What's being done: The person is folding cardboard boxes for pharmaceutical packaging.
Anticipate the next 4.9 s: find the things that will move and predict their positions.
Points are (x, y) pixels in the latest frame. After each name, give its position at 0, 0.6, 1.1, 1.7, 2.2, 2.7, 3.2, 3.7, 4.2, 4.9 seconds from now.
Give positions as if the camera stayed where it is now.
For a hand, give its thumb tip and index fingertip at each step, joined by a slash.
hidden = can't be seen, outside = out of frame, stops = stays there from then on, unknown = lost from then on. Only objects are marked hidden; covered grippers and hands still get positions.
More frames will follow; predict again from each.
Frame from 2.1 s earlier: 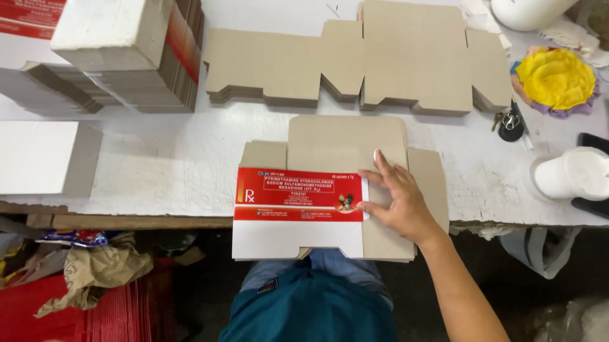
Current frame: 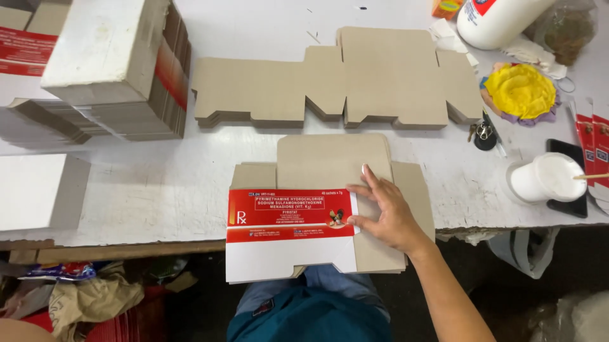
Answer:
red and white cardboard medicine carton: (331, 207) (336, 200) (339, 205) (340, 202) (337, 200) (336, 203) (336, 204) (336, 202) (334, 202) (320, 202)
left hand: outside/(209, 217) (292, 281)/(269, 209) (289, 286)/(275, 215) (290, 281)/(272, 214) (288, 279)/(279, 221) (290, 281)/(282, 227) (290, 281)/(281, 226) (290, 279)/(281, 226) (286, 282)/(280, 229) (287, 287)/(278, 225)
right hand: (347, 222)/(365, 162) (353, 217)/(371, 159) (537, 186)/(602, 158) (540, 196)/(582, 183) (575, 203)/(569, 184) (369, 209)/(361, 195) (372, 206)/(361, 198) (380, 240)/(362, 230) (443, 219)/(461, 177) (370, 221)/(381, 187)

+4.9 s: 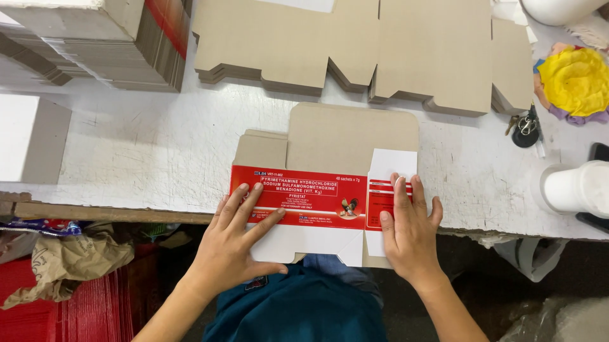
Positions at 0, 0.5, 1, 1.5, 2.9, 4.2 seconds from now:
red and white cardboard medicine carton: (331, 188) (323, 189) (322, 191) (265, 243) hidden hidden
red and white cardboard medicine carton: (371, 48) (371, 48) (370, 43) (354, 189) (363, 189) (354, 191)
left hand: (288, 278)/(283, 211) (376, 244)/(377, 201) (374, 244)/(373, 201) (373, 252)/(370, 221) (283, 233)/(277, 197) (293, 269)/(286, 201)
right hand: (384, 214)/(401, 177) (384, 211)/(407, 168) (382, 101)/(392, 43) (373, 244)/(379, 241) (401, 207)/(425, 170) (403, 195)/(399, 166)

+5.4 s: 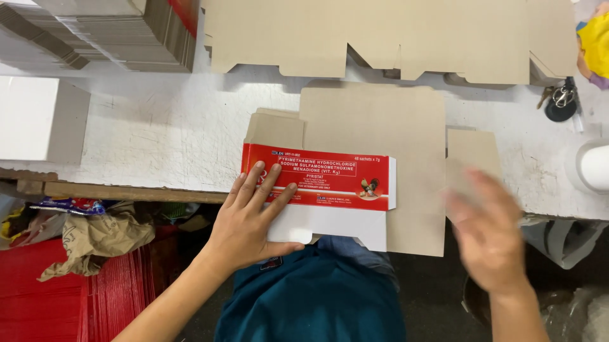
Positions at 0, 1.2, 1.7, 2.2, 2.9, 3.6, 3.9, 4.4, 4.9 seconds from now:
red and white cardboard medicine carton: (366, 171) (347, 166) (335, 171) (335, 176) (267, 124) (264, 232) (278, 235) hidden hidden
red and white cardboard medicine carton: (395, 33) (395, 33) (395, 33) (387, 22) (339, 175) (319, 168) (310, 170) (366, 167) (370, 167)
left hand: (304, 251)/(293, 187) (302, 250)/(291, 185) (393, 221)/(391, 176) (392, 222)/(391, 177) (387, 224)/(387, 199) (353, 210)/(354, 195) (196, 203)/(223, 177) (291, 213)/(279, 168) (293, 217)/(281, 171)
right hand: (457, 213)/(442, 197) (403, 198)/(419, 157) (403, 195)/(412, 152) (406, 80)/(402, 33) (364, 237)/(355, 212) (376, 190)/(390, 148) (376, 195)/(394, 152) (393, 185)/(427, 136) (379, 197)/(407, 143)

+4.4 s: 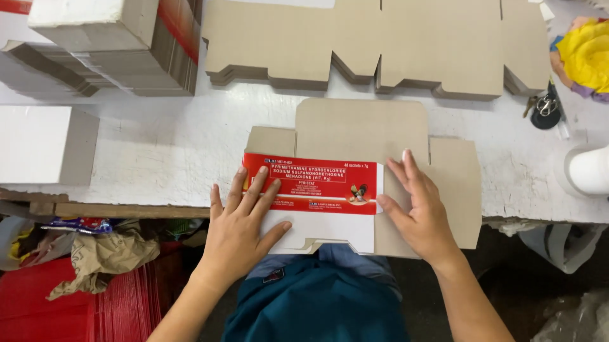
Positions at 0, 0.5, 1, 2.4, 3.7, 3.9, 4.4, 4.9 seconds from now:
red and white cardboard medicine carton: (357, 179) (361, 178) (358, 183) (354, 183) (349, 180) (336, 182) (335, 178) (325, 177)
left hand: (287, 225)/(275, 181) (290, 229)/(277, 184) (297, 264)/(283, 189) (300, 264)/(287, 203) (296, 265)/(287, 201) (297, 266)/(286, 203) (298, 268)/(286, 202) (379, 231)/(380, 187)
right hand: (384, 195)/(414, 147) (371, 207)/(396, 155) (528, 183)/(578, 153) (395, 193)/(385, 174) (489, 207)/(496, 165) (401, 207)/(413, 168) (391, 206)/(407, 168) (386, 202)/(405, 163)

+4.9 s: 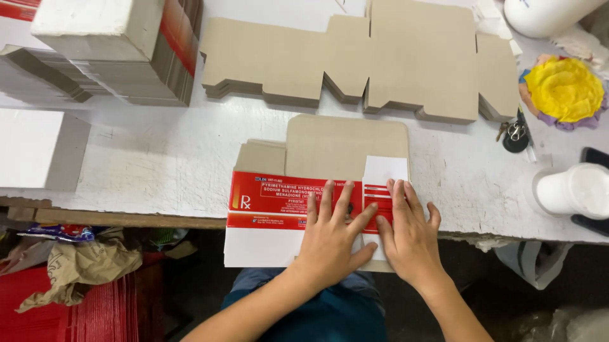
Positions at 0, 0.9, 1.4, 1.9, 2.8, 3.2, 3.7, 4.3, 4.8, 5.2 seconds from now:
red and white cardboard medicine carton: (324, 195) (332, 203) (272, 256) hidden hidden hidden hidden hidden hidden hidden
red and white cardboard medicine carton: (366, 59) (369, 66) (364, 186) (318, 210) (352, 211) (357, 208) (352, 206) (352, 213) (351, 204) (349, 200)
left hand: (373, 248)/(374, 205) (379, 258)/(378, 213) (379, 279)/(376, 236) unknown
right hand: (380, 220)/(399, 182) (381, 110)/(381, 68) (383, 223)/(383, 208) (384, 221)/(397, 183) (392, 215)/(411, 179) (391, 216)/(410, 177) (404, 217)/(431, 174) (582, 219)/outside (585, 213)/outside (560, 212)/(601, 201)

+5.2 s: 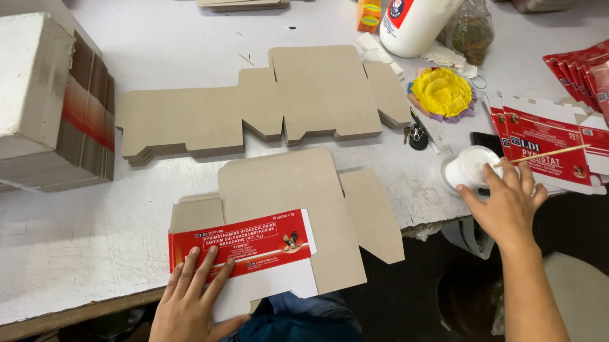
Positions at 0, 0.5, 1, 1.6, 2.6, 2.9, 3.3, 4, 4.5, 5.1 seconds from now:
red and white cardboard medicine carton: (284, 228) (283, 229) (283, 227) (284, 226) (286, 228) (287, 228) (288, 226) (264, 232) (266, 228) (268, 235)
left hand: (248, 320)/(233, 255) (246, 319)/(231, 260) (248, 316)/(231, 257) (251, 317)/(235, 261) (251, 315)/(237, 264) (250, 313)/(238, 263) (252, 320)/(237, 263) (251, 322)/(235, 265) (281, 282)/(259, 249) (327, 264)/(317, 224)
right hand: (460, 190)/(485, 173) (463, 183)/(482, 172) (471, 185)/(486, 171) (360, 214)/(347, 199) (318, 219)/(309, 213) (329, 247)/(316, 240) (410, 218)/(397, 190) (327, 241)/(334, 203) (325, 240)/(332, 202) (311, 181)/(310, 132)

